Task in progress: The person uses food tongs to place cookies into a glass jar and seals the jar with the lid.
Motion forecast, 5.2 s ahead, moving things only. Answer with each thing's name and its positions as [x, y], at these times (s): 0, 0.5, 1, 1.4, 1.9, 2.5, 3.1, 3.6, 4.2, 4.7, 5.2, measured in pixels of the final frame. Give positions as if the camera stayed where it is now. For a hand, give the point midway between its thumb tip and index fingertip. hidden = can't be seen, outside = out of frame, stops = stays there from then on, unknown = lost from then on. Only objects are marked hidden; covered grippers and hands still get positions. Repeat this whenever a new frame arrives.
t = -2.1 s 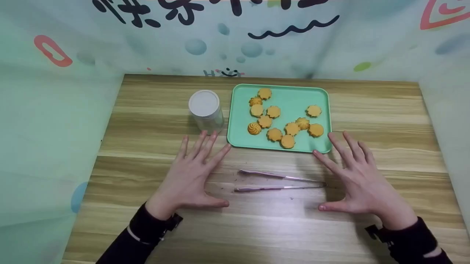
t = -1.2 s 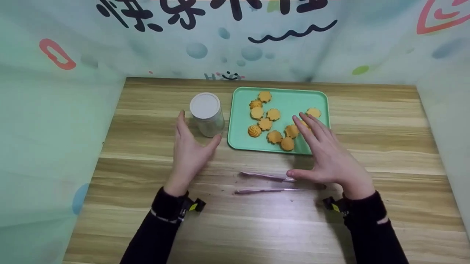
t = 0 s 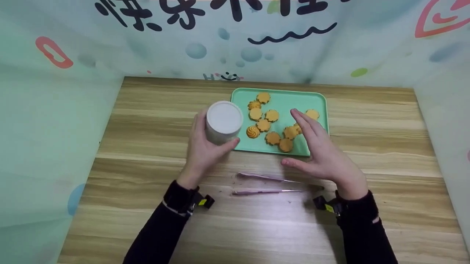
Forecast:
clear glass jar: [222, 128] [252, 157] [260, 166] [258, 166] [258, 173] [259, 182] [259, 177] [260, 175] [261, 178] stops
white jar lid: [225, 118] [259, 149] [272, 164] [271, 164] [272, 170] [275, 181] [275, 173] [275, 173] [277, 175] stops
left hand: [227, 119] [256, 148] [266, 157] [266, 158] [267, 164] [270, 173] [269, 169] [268, 167] [271, 171] stops
right hand: [287, 135] [271, 147] [260, 156] [261, 157] [261, 165] [265, 180] [267, 170] [266, 167] [269, 171] [269, 172] [275, 176]

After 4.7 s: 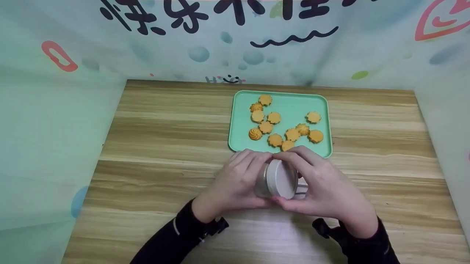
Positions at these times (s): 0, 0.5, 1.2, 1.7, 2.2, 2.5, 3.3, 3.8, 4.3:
right hand: [273, 174] [279, 178] [277, 172] [279, 173] [280, 178] [280, 183] [275, 175] [276, 178] [277, 180]

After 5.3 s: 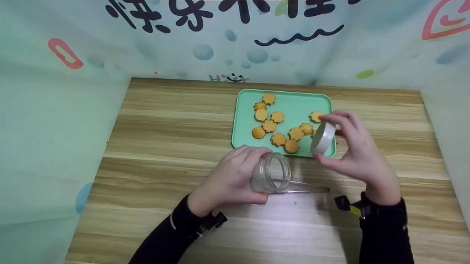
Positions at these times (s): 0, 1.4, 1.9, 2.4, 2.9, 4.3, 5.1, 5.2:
clear glass jar: [270, 174] [270, 174] [262, 159] [242, 152] [238, 153] [261, 164] [265, 169] [266, 169]
white jar lid: [323, 139] [349, 125] stops
pink food tongs: [292, 187] [292, 187] [292, 187] [292, 187] [284, 185] [333, 125] stops
left hand: [270, 169] [269, 169] [262, 155] [246, 149] [242, 149] [267, 161] [270, 166] [269, 166]
right hand: [317, 132] [350, 116] [301, 149] [279, 180] [274, 180] [324, 125] stops

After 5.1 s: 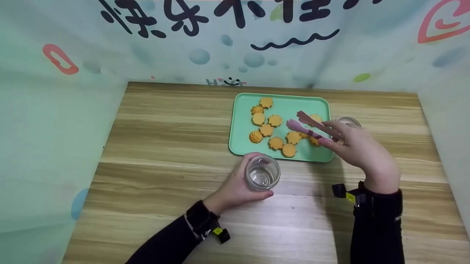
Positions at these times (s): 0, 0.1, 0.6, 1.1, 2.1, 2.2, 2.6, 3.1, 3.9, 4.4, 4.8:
pink food tongs: [328, 133] [327, 133] [327, 138] [323, 143] [322, 144] [322, 142] [321, 136] [308, 161] [305, 166] stops
flower-shaped cookie: [293, 137] [293, 137] [293, 137] [293, 137] [293, 136] [293, 134] [287, 128] [265, 158] [261, 166] [263, 167] [258, 176]
right hand: [318, 128] [318, 128] [318, 134] [316, 137] [313, 141] [314, 140] [315, 137] [301, 160] [294, 169] stops

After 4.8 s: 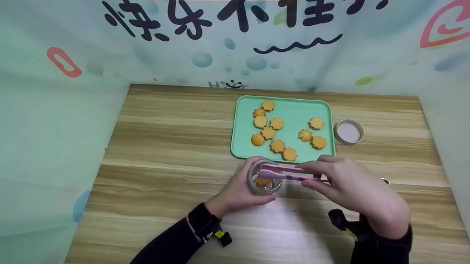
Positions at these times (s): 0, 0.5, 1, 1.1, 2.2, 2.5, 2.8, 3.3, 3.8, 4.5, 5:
pink food tongs: [312, 174] [312, 174] [316, 170] [319, 166] [329, 156] [327, 158] [326, 159] [319, 139] [317, 138] [322, 127] [320, 161]
flower-shaped cookie: [289, 154] [289, 154] [289, 154] [289, 154] [289, 154] [289, 154] [290, 151] [290, 130] [289, 127] [297, 111] [272, 158]
right hand: [297, 173] [296, 171] [303, 166] [305, 163] [316, 151] [314, 153] [314, 153] [311, 135] [311, 133] [317, 122] [313, 159]

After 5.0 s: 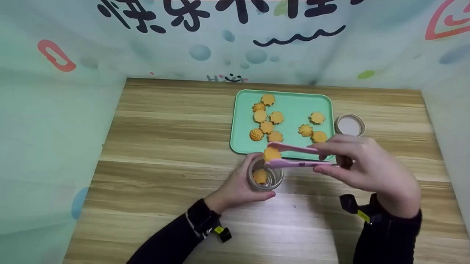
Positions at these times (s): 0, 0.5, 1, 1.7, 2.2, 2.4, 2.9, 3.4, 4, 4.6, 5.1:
pink food tongs: [321, 158] [318, 167] [316, 170] [315, 173] [315, 173] [322, 168] [341, 131] [342, 125] [341, 128] [338, 132] [334, 131]
flower-shaped cookie: [272, 154] [267, 165] [267, 167] [264, 181] stops
right hand: [314, 155] [306, 166] [302, 167] [301, 170] [302, 169] [308, 164] [333, 127] [335, 119] [333, 125] [332, 130] [330, 131]

